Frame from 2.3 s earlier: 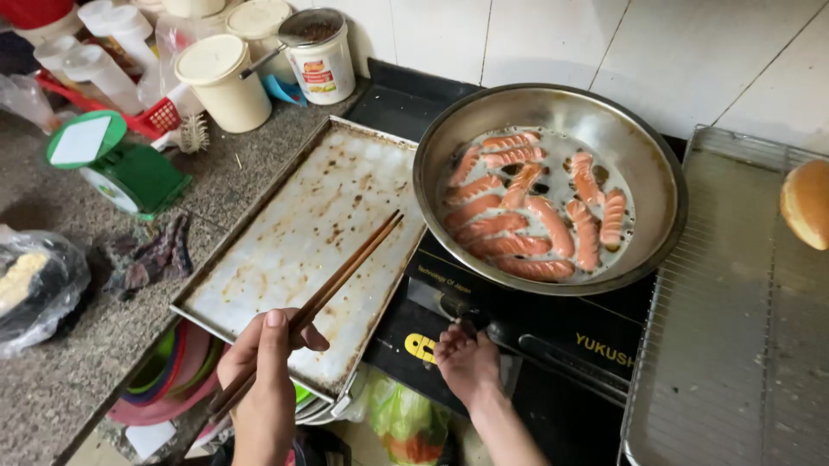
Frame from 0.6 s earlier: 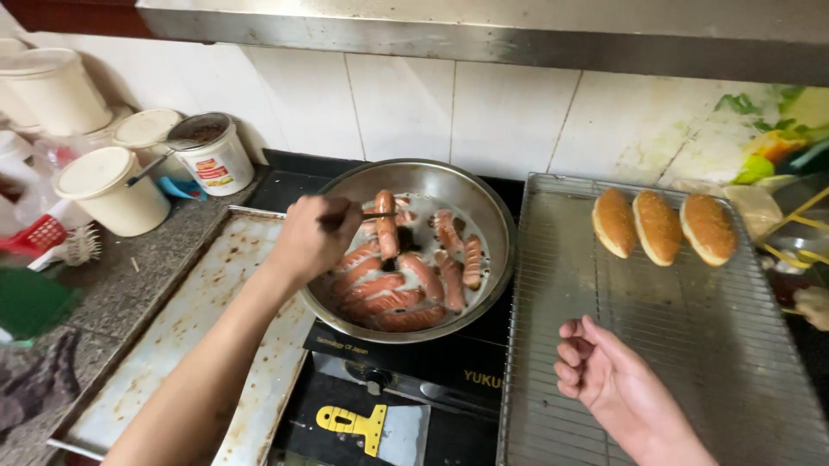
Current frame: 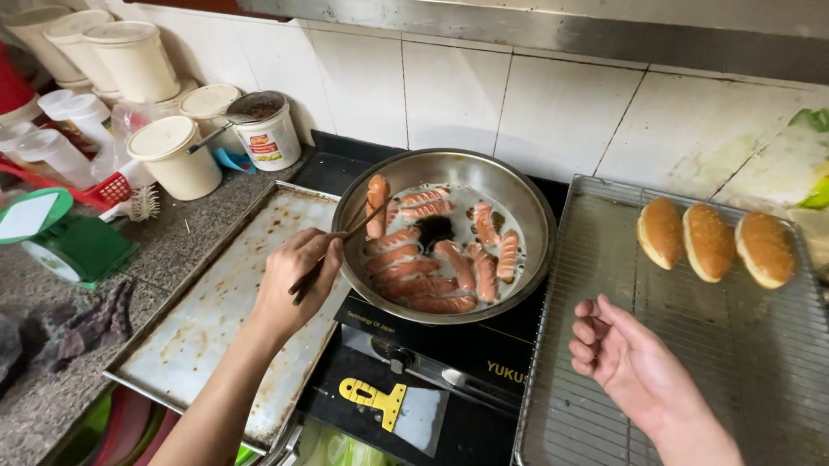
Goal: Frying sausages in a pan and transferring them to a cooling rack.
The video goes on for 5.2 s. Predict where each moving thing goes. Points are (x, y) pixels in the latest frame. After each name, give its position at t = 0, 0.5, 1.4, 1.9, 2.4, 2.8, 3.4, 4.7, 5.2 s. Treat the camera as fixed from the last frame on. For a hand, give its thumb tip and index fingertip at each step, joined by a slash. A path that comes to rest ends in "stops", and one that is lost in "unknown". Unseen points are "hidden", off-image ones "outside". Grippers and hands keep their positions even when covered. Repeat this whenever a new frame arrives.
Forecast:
brown wooden chopsticks: (339, 245) (328, 244) (328, 243) (328, 243) (331, 246) (325, 250) (329, 250) (322, 252) (550, 275)
scored sausage: (377, 207) (367, 208) (365, 210) (367, 215) (361, 214) (365, 214) (366, 215) (361, 213) (602, 242)
left hand: (338, 245)/(341, 242) (327, 245)/(330, 244) (326, 246)/(330, 244) (327, 244)/(327, 256) (331, 247)/(332, 251) (321, 246)/(327, 246) (326, 247)/(331, 249) (322, 254)/(324, 252) (546, 269)/(543, 298)
right hand: (602, 303)/(580, 314) (607, 303)/(585, 315) (611, 304)/(590, 316) (615, 304)/(594, 316) (615, 308)/(593, 320) (625, 311)/(601, 322) (624, 314)/(600, 323) (614, 345)/(590, 351) outside/(802, 401)

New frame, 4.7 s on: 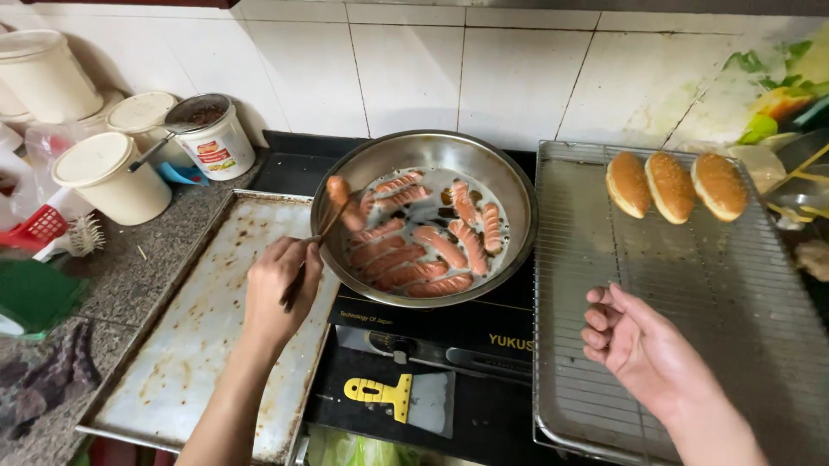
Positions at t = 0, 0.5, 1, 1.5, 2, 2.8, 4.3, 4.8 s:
brown wooden chopsticks: (315, 250) (565, 232) (804, 219) (812, 230) (798, 224) (504, 179) (465, 169) (415, 192)
scored sausage: (345, 205) (572, 194) (763, 255) (767, 259) (755, 254) stops
scored sausage: (462, 203) (462, 203) (462, 203) (462, 203) (462, 203) (462, 203) (458, 156) (415, 169)
left hand: (316, 252)/(317, 250) (562, 227)/(560, 256) (801, 202)/(795, 230) outside/(801, 234) (814, 203)/(783, 232) (519, 151)/(495, 188) (471, 171)/(456, 179) (416, 197)/(411, 201)
right hand: (615, 291)/(593, 301) (813, 303)/(782, 309) outside outside outside (808, 297)/(789, 306) (734, 298)/(713, 305) (723, 288)/(704, 298)

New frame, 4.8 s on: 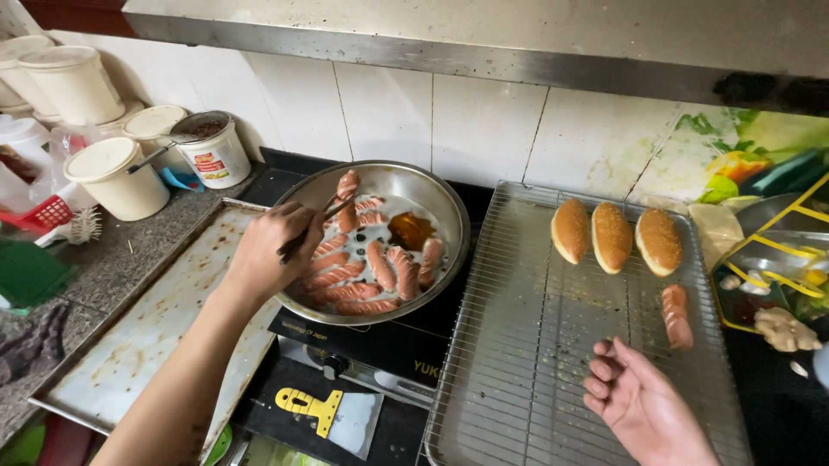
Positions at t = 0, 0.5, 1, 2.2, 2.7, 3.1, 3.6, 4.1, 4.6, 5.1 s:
brown wooden chopsticks: (319, 221) (315, 225) (312, 225) (267, 249) (263, 260) (264, 262) (268, 272) (271, 265) (498, 274) (624, 286)
scored sausage: (347, 201) (341, 203) (339, 203) (295, 226) (285, 230) (294, 234) (289, 242) (292, 237) (553, 267) (655, 310)
left hand: (317, 225)/(315, 229) (313, 227)/(309, 233) (310, 227)/(308, 232) (263, 254)/(260, 261) (269, 255)/(258, 271) (263, 266)/(260, 275) (269, 271)/(262, 284) (270, 269)/(263, 279) (492, 268)/(493, 285) (616, 270)/(622, 285)
right hand: (618, 344)/(600, 352) (616, 344)/(599, 351) (612, 341)/(593, 349) (595, 340)/(579, 348) (595, 341)/(578, 349) (592, 345)/(576, 353) (593, 347)/(577, 356) (600, 352)/(584, 358) (708, 393)/(687, 395) outside

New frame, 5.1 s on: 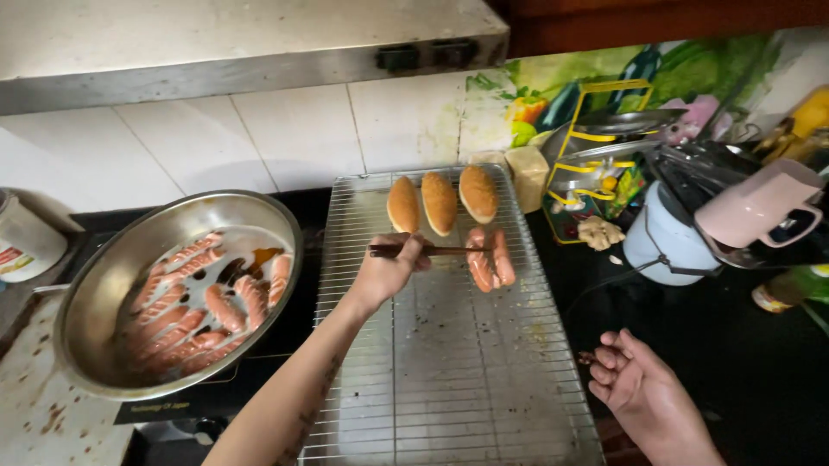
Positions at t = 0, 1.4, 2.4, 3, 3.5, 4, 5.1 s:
brown wooden chopsticks: (430, 251) (163, 282) (142, 290) (6, 367) outside outside outside
long scored sausage: (251, 300) (251, 300) (215, 270) (87, 304) (64, 318) (62, 317) (79, 311)
left hand: (417, 239)/(430, 250) (172, 256)/(167, 303) (139, 287)/(137, 303) (0, 374)/(11, 369) outside outside outside/(6, 372)
right hand: (625, 337)/(608, 344) (484, 308)/(473, 319) (475, 310)/(463, 319) (442, 308)/(433, 319) (435, 310)/(426, 324) (431, 313)/(422, 326) (423, 314)/(415, 326)

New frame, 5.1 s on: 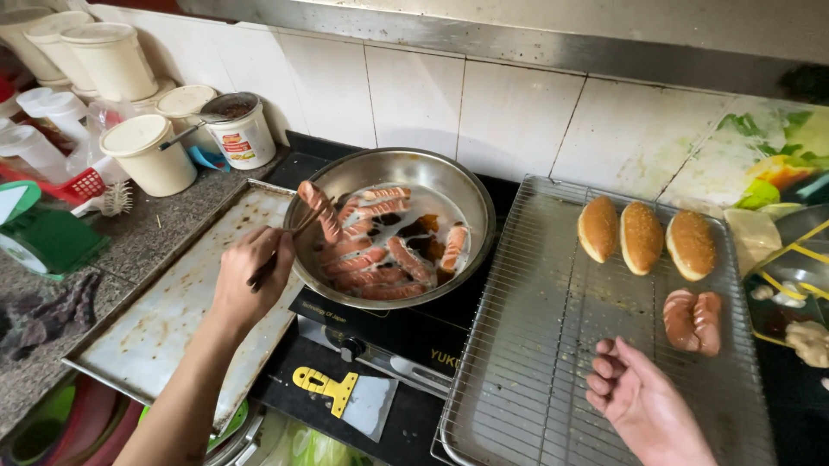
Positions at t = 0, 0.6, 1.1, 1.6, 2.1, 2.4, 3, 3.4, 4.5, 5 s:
brown wooden chopsticks: (285, 243) (293, 240) (419, 249) (653, 283) (651, 282) (553, 215) (436, 209) (449, 201) (349, 228) (304, 246)
long scored sausage: (323, 212) (322, 213) (477, 216) (664, 319) (667, 317) (651, 309) stops
scored sausage: (453, 247) (453, 247) (453, 247) (453, 247) (453, 247) (453, 247) (453, 247) (447, 243) (379, 197) (336, 208)
left hand: (287, 242)/(291, 241) (291, 244)/(293, 244) (426, 248)/(437, 242) (646, 270)/(649, 286) (653, 265)/(647, 285) (567, 203)/(556, 217) (441, 196)/(427, 215) (456, 187)/(435, 212) (353, 227)/(351, 228) (306, 245)/(306, 245)
right hand: (619, 345)/(603, 353) (627, 351)/(613, 356) (677, 373)/(657, 378) outside (811, 449)/(782, 446) (755, 411)/(730, 410) (687, 387)/(663, 388) (702, 396)/(677, 397) (655, 361)/(637, 364) (645, 350)/(630, 355)

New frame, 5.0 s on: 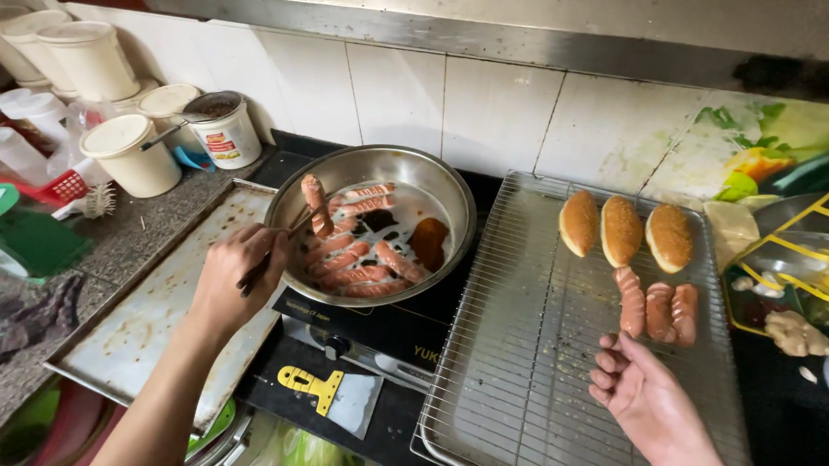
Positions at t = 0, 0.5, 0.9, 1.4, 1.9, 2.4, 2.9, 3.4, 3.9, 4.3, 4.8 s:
brown wooden chopsticks: (281, 243) (272, 245) (270, 247) (267, 248) (266, 259) (269, 253) (269, 256) (272, 258) (346, 247) (586, 274) (596, 274)
scored sausage: (317, 206) (310, 209) (308, 209) (299, 214) (292, 218) (306, 212) (305, 217) (300, 219) (404, 194) (604, 300) (610, 301)
left hand: (282, 242)/(283, 242) (275, 244)/(274, 245) (271, 246)/(274, 245) (266, 249)/(269, 247) (269, 256)/(260, 268) (268, 256)/(269, 257) (268, 257)/(269, 260) (274, 255)/(271, 265) (351, 241)/(355, 248) (585, 263)/(573, 283) (600, 255)/(590, 284)
right hand: (622, 340)/(608, 346) (612, 335)/(597, 341) (608, 336)/(593, 342) (603, 333)/(589, 341) (596, 332)/(582, 339) (597, 335)/(584, 343) (598, 337)/(583, 344) (597, 339)/(582, 345) (616, 349)/(600, 354) (712, 402)/(688, 402) (724, 410)/(701, 411)

